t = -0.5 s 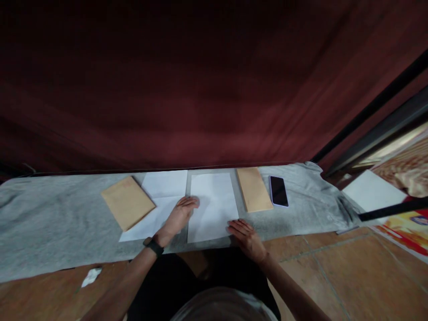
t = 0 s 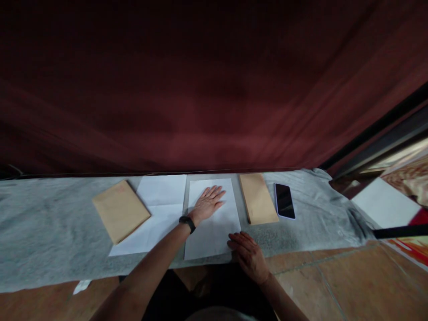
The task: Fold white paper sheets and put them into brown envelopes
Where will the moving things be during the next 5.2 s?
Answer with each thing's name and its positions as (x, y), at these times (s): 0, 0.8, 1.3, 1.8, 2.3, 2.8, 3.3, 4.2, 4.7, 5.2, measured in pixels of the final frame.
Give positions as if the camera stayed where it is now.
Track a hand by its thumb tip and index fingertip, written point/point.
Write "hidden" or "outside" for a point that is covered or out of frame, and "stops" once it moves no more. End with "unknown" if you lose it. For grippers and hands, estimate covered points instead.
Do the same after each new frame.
left hand: (222, 203)/(224, 194) (215, 263)/(223, 245) (210, 257)/(218, 242) (204, 256)/(216, 243) (199, 258)/(216, 242) (200, 256)/(214, 241) (216, 233)/(220, 220) (229, 196)/(230, 186) (210, 258)/(216, 239) (202, 257)/(211, 243)
right hand: (237, 254)/(227, 245) (238, 253)/(228, 242) (212, 218)/(210, 207) (204, 203)/(202, 195) (192, 190)/(191, 181) (223, 247)/(216, 233) (226, 260)/(219, 242) (225, 259)/(219, 239) (226, 258)/(220, 241) (227, 258)/(220, 244)

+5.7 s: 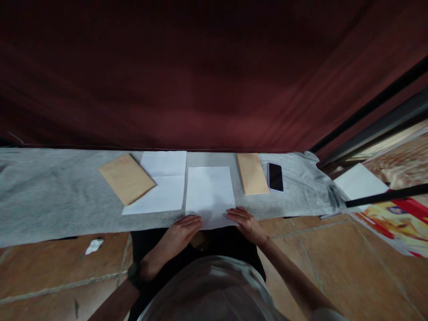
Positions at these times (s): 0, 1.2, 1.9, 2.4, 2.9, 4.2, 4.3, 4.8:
left hand: (194, 230)/(204, 224) (192, 204)/(190, 208) (191, 190)/(187, 192) (192, 189)/(187, 191) (192, 189)/(188, 190) (216, 194)/(212, 182) (211, 193)/(207, 182) (206, 194)/(204, 182)
right hand: (235, 224)/(225, 216) (233, 200)/(232, 204) (230, 190)/(233, 192) (229, 186)/(234, 186) (221, 190)/(223, 181) (218, 196)/(215, 184) (217, 195)/(216, 184) (207, 188)/(208, 179)

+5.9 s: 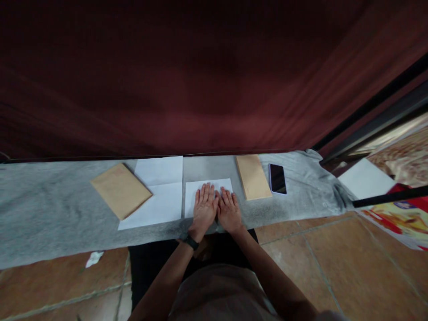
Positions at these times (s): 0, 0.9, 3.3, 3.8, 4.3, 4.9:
white paper sheet: (209, 197) (209, 197) (217, 178) (215, 195) stops
left hand: (215, 198)/(212, 186) (206, 204)/(205, 191) (198, 201)/(199, 196) (197, 207)/(193, 193) (210, 206)/(209, 192) (213, 195)/(211, 184)

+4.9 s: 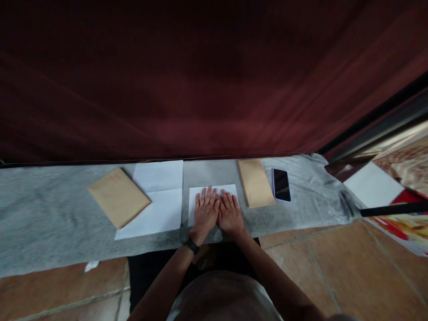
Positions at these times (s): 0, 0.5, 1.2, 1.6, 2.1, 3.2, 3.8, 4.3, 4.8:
left hand: (215, 202)/(213, 191) (207, 203)/(206, 190) (216, 206)/(215, 193) (206, 210)/(200, 197) (212, 225)/(211, 210) (211, 214)/(211, 200) (213, 217)/(214, 204) (215, 205)/(214, 194) (210, 211)/(208, 198)
right hand: (217, 209)/(216, 196) (211, 202)/(210, 191) (222, 201)/(226, 188) (222, 201)/(227, 188) (220, 205)/(223, 191) (217, 220)/(216, 207) (216, 202)/(217, 190) (222, 200)/(225, 188) (222, 200)/(225, 188)

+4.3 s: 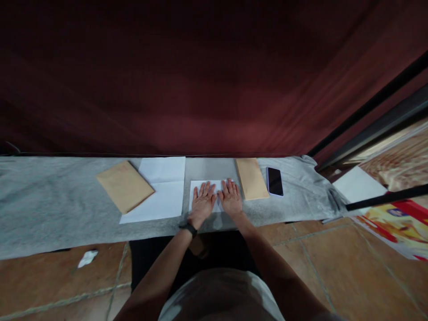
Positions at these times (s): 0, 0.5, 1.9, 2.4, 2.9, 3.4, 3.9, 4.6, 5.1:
white paper sheet: (213, 195) (213, 195) (212, 197) (212, 196) (213, 195) (216, 181) (212, 193) (209, 197) (208, 196)
left hand: (213, 196)/(213, 187) (209, 201)/(207, 190) (214, 197)/(215, 186) (200, 214)/(195, 203) (198, 205)/(199, 202) (195, 197)/(190, 192) (202, 207)/(195, 211) (198, 212)/(197, 210) (216, 189)/(217, 180)
right hand: (220, 192)/(223, 182) (220, 192)/(223, 182) (217, 221)/(213, 211) (217, 221)/(213, 211) (217, 221)/(213, 208) (230, 190)/(224, 185) (225, 187)/(225, 181) (213, 219)/(211, 206) (213, 219)/(211, 206)

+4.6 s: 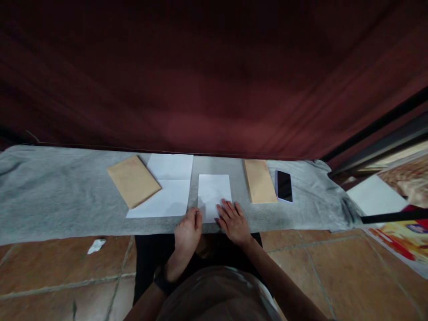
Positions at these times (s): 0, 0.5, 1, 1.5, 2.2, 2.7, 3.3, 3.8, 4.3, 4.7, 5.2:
left hand: (204, 213)/(203, 210) (223, 190)/(225, 181) (211, 228)/(215, 213) (201, 223)/(215, 214) (200, 226)/(208, 219) (197, 226)/(208, 217) (199, 223)/(213, 214) (198, 225)/(212, 214) (200, 224)/(213, 213) (216, 229)/(221, 213) (210, 202)/(212, 192)
right hand: (219, 221)/(217, 207) (219, 221)/(217, 207) (219, 221)/(217, 207) (227, 228)/(221, 215) (234, 225)/(225, 218) (237, 228)/(226, 217) (218, 208)/(213, 199) (219, 188)/(215, 178) (235, 230)/(228, 216) stops

